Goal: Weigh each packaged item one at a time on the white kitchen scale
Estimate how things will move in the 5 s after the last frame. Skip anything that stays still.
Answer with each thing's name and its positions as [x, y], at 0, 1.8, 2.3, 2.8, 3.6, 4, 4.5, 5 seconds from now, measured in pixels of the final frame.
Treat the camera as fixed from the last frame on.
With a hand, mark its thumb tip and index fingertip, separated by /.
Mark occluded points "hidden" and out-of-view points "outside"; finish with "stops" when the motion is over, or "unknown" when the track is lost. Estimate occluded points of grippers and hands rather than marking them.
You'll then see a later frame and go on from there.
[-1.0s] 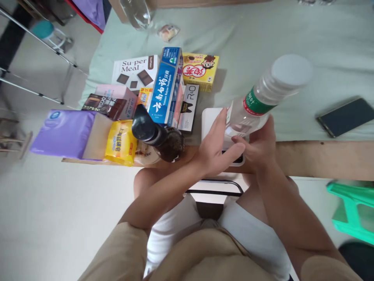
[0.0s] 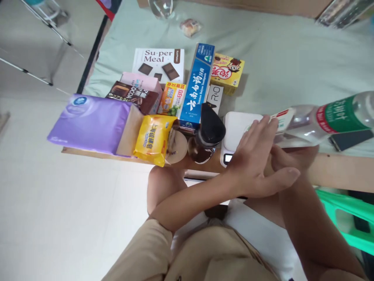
clear plastic water bottle with green label: [324, 121] [276, 69] stops
dark green pump bottle: [206, 138] [206, 138] [209, 131] [303, 146] [310, 110] [299, 106] [290, 108] [290, 108]
right hand: [256, 150]/[286, 120] [247, 162]/[271, 135] [188, 165]/[209, 125] [223, 168]/[249, 134] [254, 143]/[279, 110] [261, 144]/[283, 113] [302, 154]/[290, 148] [302, 153]/[289, 150]

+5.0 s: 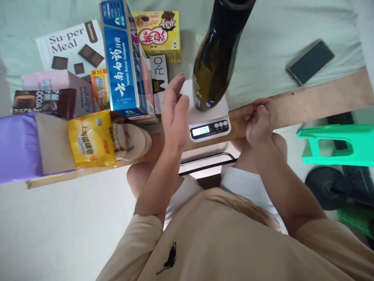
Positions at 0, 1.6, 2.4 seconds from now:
dark green pump bottle: [217, 56] [224, 48] hidden
left hand: [186, 96]/[182, 77] [198, 106]/[198, 70] [230, 129]/[225, 72]
right hand: [261, 103]/[252, 105] [197, 98]/[221, 44] unknown

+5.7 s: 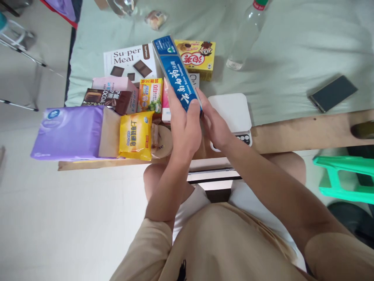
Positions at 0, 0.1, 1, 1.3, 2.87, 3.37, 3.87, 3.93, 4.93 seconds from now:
blue toothpaste box: [178, 76] [182, 77] [243, 103] [240, 104] [238, 108] [238, 107] [254, 109] [263, 111] [336, 136]
left hand: [194, 97]/[175, 78] [208, 103]/[186, 81] [269, 154]/[248, 117] [269, 153]/[244, 124] [225, 117]/[227, 110] [234, 127]/[230, 102] [254, 146]/[266, 113] [262, 153]/[276, 118] [286, 163]/[300, 139]
right hand: [199, 97]/[187, 88] [205, 101]/[193, 88] [261, 150]/[251, 120] [256, 156]/[248, 125] [258, 134]/[248, 121] [252, 120]/[242, 107] [268, 134]/[264, 112] [267, 138]/[267, 114] [335, 165]/[343, 136]

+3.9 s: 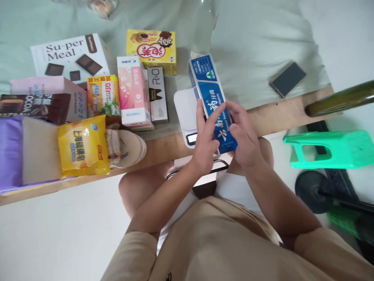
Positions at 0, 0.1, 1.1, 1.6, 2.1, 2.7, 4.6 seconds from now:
blue toothpaste box: [213, 103] [221, 104] [293, 119] [284, 104] [283, 106] stops
left hand: [217, 141]/[226, 105] [225, 148]/[235, 110] [252, 152]/[262, 127] [248, 146]/[256, 137] [248, 144]/[253, 146] [249, 141]/[254, 147] [151, 102]/[134, 89]
right hand: [231, 127]/[227, 104] [231, 131]/[230, 106] [295, 145]/[298, 118] [297, 121]/[285, 97] unknown

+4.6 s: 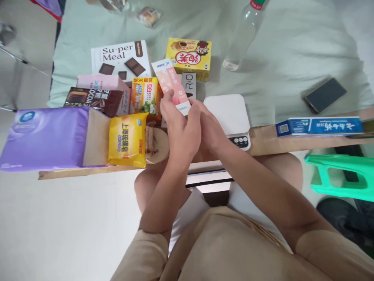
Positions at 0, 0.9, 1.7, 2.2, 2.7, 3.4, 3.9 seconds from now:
pink toothpaste box: [172, 87] [231, 99] [236, 114] [236, 114] [236, 114] [245, 111] [308, 127]
left hand: [190, 104]/[176, 91] [261, 143]/[249, 117] [228, 128]/[220, 118] [211, 106]/[208, 127] [225, 110]/[224, 108] [252, 135]/[248, 110] [318, 183]/[323, 142]

